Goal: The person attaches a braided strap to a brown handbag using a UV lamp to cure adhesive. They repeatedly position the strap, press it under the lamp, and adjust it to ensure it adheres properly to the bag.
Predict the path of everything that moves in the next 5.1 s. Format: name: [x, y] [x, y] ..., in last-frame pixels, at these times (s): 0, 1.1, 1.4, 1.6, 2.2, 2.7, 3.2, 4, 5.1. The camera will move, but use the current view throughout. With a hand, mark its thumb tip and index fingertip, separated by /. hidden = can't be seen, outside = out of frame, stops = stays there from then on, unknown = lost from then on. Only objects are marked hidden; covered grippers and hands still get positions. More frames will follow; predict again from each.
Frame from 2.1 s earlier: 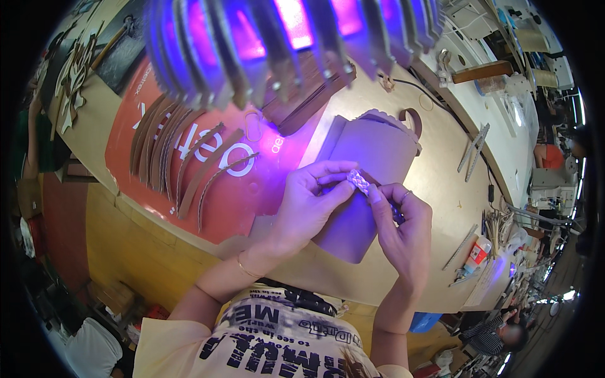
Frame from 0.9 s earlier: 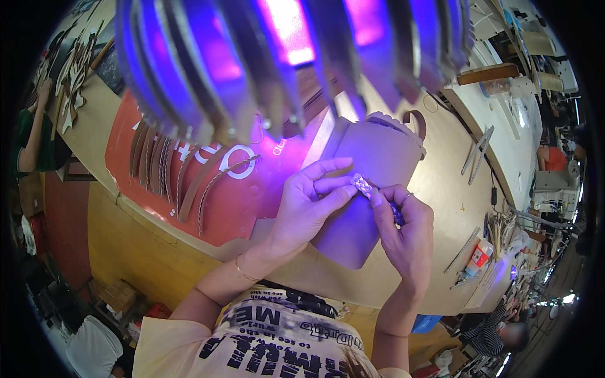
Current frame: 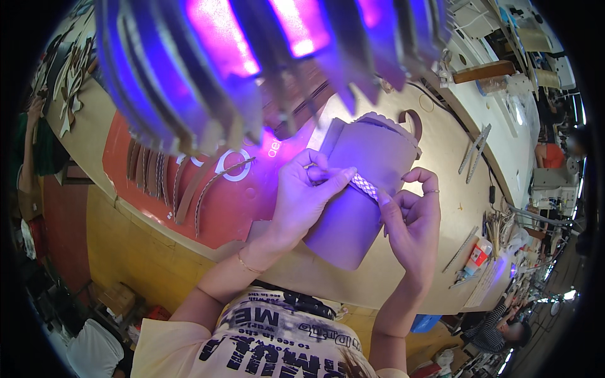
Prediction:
silver braided strap: [367, 187] [363, 191] [359, 192] [354, 186] [371, 208] [368, 210] [357, 208] [356, 204] [384, 207]
left hand: [348, 170]/[329, 170] [342, 175]/[322, 170] [329, 211]/[336, 175] [327, 204]/[329, 168] [338, 221]/[348, 178] [340, 223]/[347, 180] [330, 222]/[340, 180] [333, 243]/[349, 198] [350, 264]/[363, 209]
right hand: [380, 193]/[402, 178] [375, 200]/[395, 191] [360, 188]/[377, 176] [367, 187]/[382, 174] [390, 223]/[385, 229] [387, 222]/[380, 230] [371, 219]/[367, 228] [370, 212]/[369, 218] [380, 205]/[381, 209]

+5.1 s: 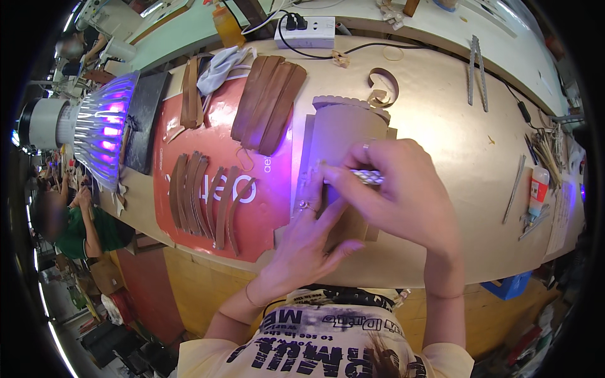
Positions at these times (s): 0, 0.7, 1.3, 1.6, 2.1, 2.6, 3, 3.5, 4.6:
silver braided strap: [362, 177] [351, 185] [347, 187] [349, 187] [347, 188] [347, 185] [354, 182] [350, 185] [262, 228]
brown leather strip: hidden [351, 179] [347, 181] [349, 181] [346, 182] [345, 180] [351, 176] [354, 177] [270, 222]
left hand: [360, 245]/[350, 186] [361, 251]/[352, 191] [360, 257]/[347, 193] [361, 252]/[342, 183] [359, 250]/[338, 182] [356, 247]/[338, 180] [352, 234]/[342, 178] [347, 258]/[339, 216] [253, 206]/[268, 183]
right hand: [336, 176]/[353, 180] [374, 189]/[382, 199] [365, 189]/[377, 200] [365, 189]/[368, 196] [367, 182]/[364, 191] [367, 178]/[384, 185] [391, 168]/[377, 172] [417, 214]/[404, 209] [355, 262]/[352, 249]

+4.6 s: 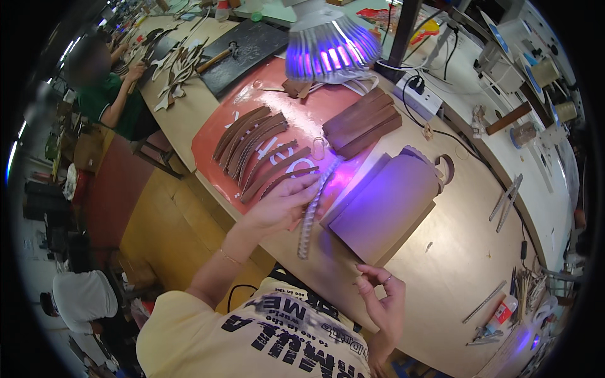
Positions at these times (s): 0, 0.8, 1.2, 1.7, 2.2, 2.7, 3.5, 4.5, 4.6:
silver braided strap: [312, 206] hidden hidden [262, 163] stops
silver braided strap: [484, 302] [484, 302] [493, 286] [456, 215] [435, 234] [438, 243] [407, 287] [402, 218] [401, 216]
brown leather strip: hidden hidden hidden hidden hidden [356, 145] [396, 269] [396, 206] [396, 204]
left hand: [315, 186]/[332, 178] [256, 152]/[255, 139] [305, 164]/[304, 144] [401, 166]/[410, 158] [395, 125]/[394, 124] [377, 139]/[382, 136] [416, 237]/[418, 229] [373, 194]/[378, 173] [372, 194]/[377, 174]
right hand: [358, 278]/[359, 267] [458, 295]/[459, 293] [491, 283]/[493, 290] [450, 220]/[454, 221] [433, 241]/[434, 241] [436, 252]/[435, 253] [404, 296]/[404, 282] [405, 226]/[407, 216] [402, 223]/[405, 213]

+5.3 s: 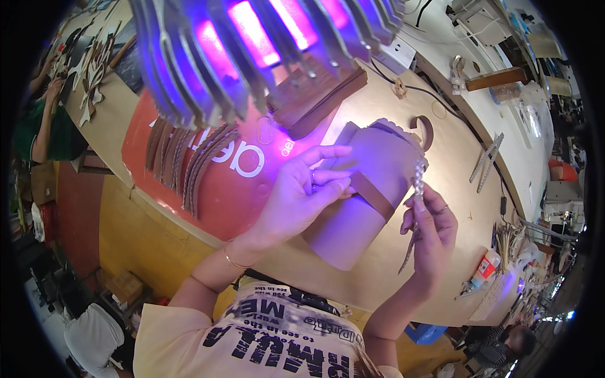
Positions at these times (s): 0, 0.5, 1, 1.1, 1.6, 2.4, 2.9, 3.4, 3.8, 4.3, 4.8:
silver braided strap: [417, 208] [410, 209] [372, 181] [362, 164] [338, 149] [390, 193] [392, 184] [365, 187] [363, 186] stops
brown leather strip: [372, 196] [367, 192] [353, 180] [351, 177] [365, 185] [379, 206] [376, 197] [368, 180] stops
left hand: [345, 180]/[347, 150] [333, 174]/[331, 142] [339, 175]/[339, 144] [341, 174]/[341, 147] [344, 179]/[344, 146] [368, 191]/[381, 181] [356, 185]/[354, 167] [344, 178]/[345, 145] [343, 177]/[344, 143] [342, 177]/[342, 144] [345, 163]/[340, 140]
right hand: [418, 200]/[415, 182] [409, 203]/[402, 181] [375, 184]/[365, 166] [364, 166]/[353, 147] [347, 92]/[356, 55] [408, 208]/[427, 187] [395, 200]/[390, 197] [372, 194]/[369, 199] [372, 193]/[369, 199] [372, 192]/[369, 199] [373, 188]/[372, 199]

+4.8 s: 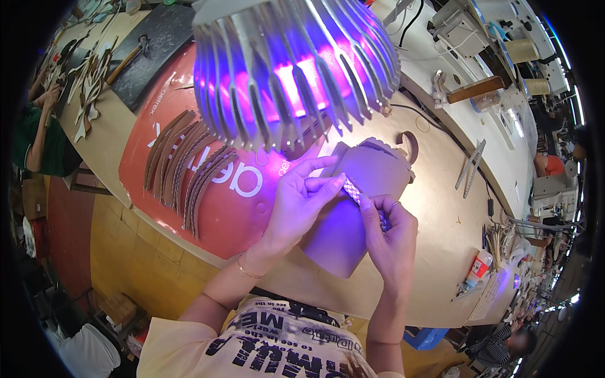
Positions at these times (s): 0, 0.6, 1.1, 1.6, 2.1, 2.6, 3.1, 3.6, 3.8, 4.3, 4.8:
silver braided strap: [358, 196] [363, 195] [365, 197] [359, 197] [358, 196] [358, 197] [358, 198] [360, 199] [362, 202] [371, 212] [362, 213]
brown leather strip: [359, 190] [360, 201] [357, 199] [362, 192] [360, 191] [356, 202] [355, 203] [358, 205] [359, 206] [368, 217] [359, 218]
left hand: [339, 180]/[333, 159] [342, 190]/[331, 147] [337, 187]/[328, 152] [337, 189]/[329, 155] [337, 181]/[330, 149] [336, 177]/[327, 165] [339, 180]/[328, 175] [338, 181]/[333, 176] [329, 204]/[347, 183] [326, 220]/[354, 191] [321, 214]/[348, 188]
right hand: [366, 201]/[365, 211] [374, 198]/[365, 212] [375, 203]/[365, 210] [367, 203]/[361, 213] [365, 203]/[363, 211] [370, 200]/[390, 189] [370, 205]/[392, 196] [369, 205]/[390, 198] [368, 203]/[390, 194] [384, 219]/[383, 226] [374, 220]/[371, 228]

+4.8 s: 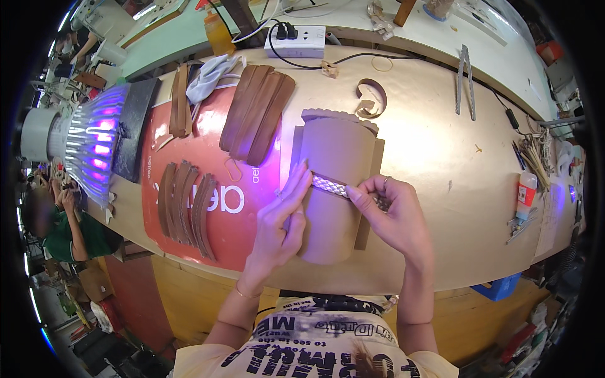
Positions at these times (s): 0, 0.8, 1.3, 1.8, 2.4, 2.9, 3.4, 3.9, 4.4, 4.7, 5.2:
silver braided strap: [336, 188] [334, 185] [330, 200] [334, 202] [325, 200] [336, 202] [331, 202] [324, 202] [335, 196] [336, 197] [326, 209]
brown leather strip: [334, 195] [335, 179] [327, 192] [334, 196] [323, 193] [336, 195] [332, 195] [325, 196] [337, 190] [336, 191] [325, 205]
left hand: [295, 205]/[308, 170] [284, 205]/[297, 167] [309, 233]/[320, 195] [318, 241]/[335, 208] [322, 241]/[339, 205] [320, 245]/[338, 209] [318, 247]/[335, 210] [315, 247]/[329, 211] [316, 238]/[329, 204] [328, 243]/[334, 209] [344, 254]/[330, 204]
right hand: [351, 191]/[356, 200] [359, 198]/[365, 212] [340, 198]/[352, 209] [354, 196]/[366, 217] [343, 203]/[358, 214] [363, 206]/[369, 217] [356, 203]/[358, 212] [348, 201]/[368, 216] [379, 186]/[373, 197] [362, 202]/[352, 201] [335, 246]/[360, 196]

